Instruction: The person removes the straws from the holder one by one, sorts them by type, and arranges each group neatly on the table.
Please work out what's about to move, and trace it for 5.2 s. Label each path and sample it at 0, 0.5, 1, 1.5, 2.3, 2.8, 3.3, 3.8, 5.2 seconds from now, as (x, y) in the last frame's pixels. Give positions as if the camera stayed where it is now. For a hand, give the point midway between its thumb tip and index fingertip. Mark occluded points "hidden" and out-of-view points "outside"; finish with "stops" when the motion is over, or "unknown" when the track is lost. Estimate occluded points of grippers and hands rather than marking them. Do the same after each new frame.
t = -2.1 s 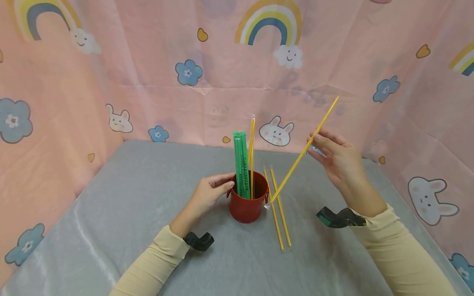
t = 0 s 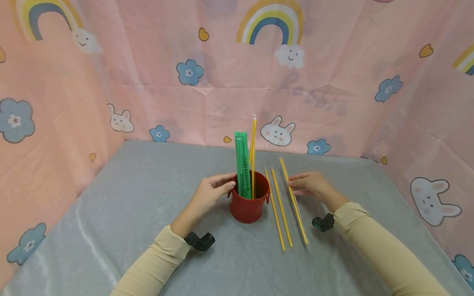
yellow wrapped straw: (253, 158) (253, 158) (253, 158) (253, 158) (253, 158) (253, 158) (253, 158) (253, 158) (275, 148)
right hand: (293, 180) (289, 184) (290, 185) (293, 181) (273, 157) (265, 153) (260, 155) (260, 155) (282, 140)

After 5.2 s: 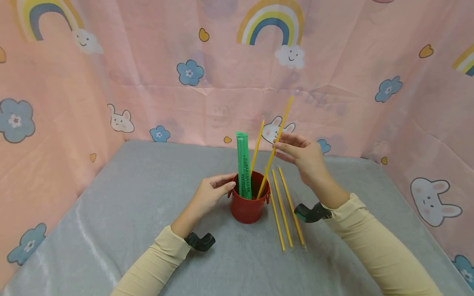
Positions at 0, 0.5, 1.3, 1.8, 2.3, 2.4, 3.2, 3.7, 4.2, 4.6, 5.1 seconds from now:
yellow wrapped straw: (275, 148) (287, 140) (312, 144) (314, 163) (311, 187) (311, 190) (304, 199) (301, 202) stops
right hand: (282, 140) (295, 131) (318, 133) (320, 150) (312, 169) (311, 173) (304, 182) (301, 185) (300, 187) stops

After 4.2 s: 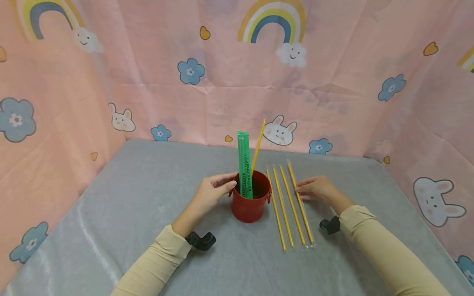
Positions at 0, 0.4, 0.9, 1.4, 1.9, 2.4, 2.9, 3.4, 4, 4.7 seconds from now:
yellow wrapped straw: (256, 155) (256, 155) (256, 155) (256, 155) (256, 155) (256, 155) (256, 155) (256, 155) (257, 154) (266, 147)
right hand: (301, 186) (300, 188) (300, 189) (301, 172) (288, 159) (281, 152) (273, 150) (263, 150) (263, 150) (274, 135)

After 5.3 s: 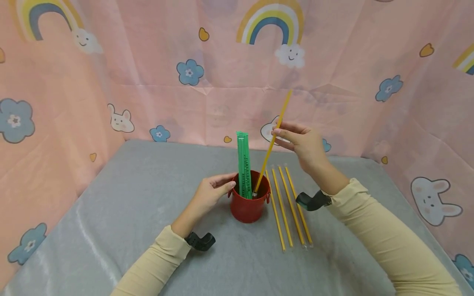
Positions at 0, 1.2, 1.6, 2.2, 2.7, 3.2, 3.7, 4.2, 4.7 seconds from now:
yellow wrapped straw: (273, 142) (318, 146) (320, 164) (318, 187) (314, 194) (308, 198) (306, 200) (304, 201) (299, 178)
right hand: (281, 127) (327, 128) (328, 144) (318, 164) (312, 172) (307, 177) (304, 181) (304, 183) (306, 169)

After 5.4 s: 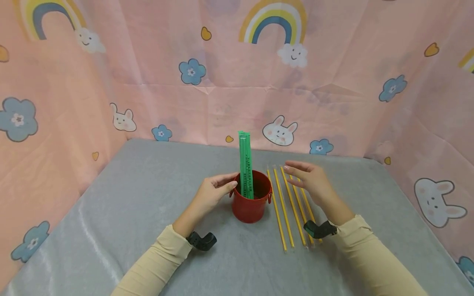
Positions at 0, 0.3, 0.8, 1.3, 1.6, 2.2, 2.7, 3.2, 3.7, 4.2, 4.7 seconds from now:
green paper-wrapped straw: hidden hidden hidden hidden hidden hidden (245, 168) (246, 167) (242, 167) (239, 162) (241, 159)
left hand: (245, 178) (245, 178) (245, 178) (246, 179) (245, 179) (246, 172) (251, 163) (252, 165) (251, 166) (249, 161) (252, 157)
right hand: (291, 164) (284, 169) (274, 176) stops

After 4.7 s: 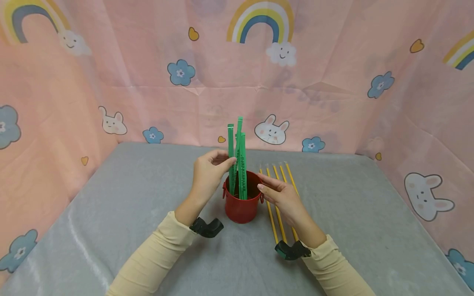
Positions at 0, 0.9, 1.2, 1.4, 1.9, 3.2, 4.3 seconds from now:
green paper-wrapped straw: (231, 159) (232, 167) (233, 168) (237, 170) (242, 173) (245, 165) (245, 165)
left hand: (242, 157) (243, 167) (244, 169) (247, 172) (247, 174) (243, 160) (242, 155)

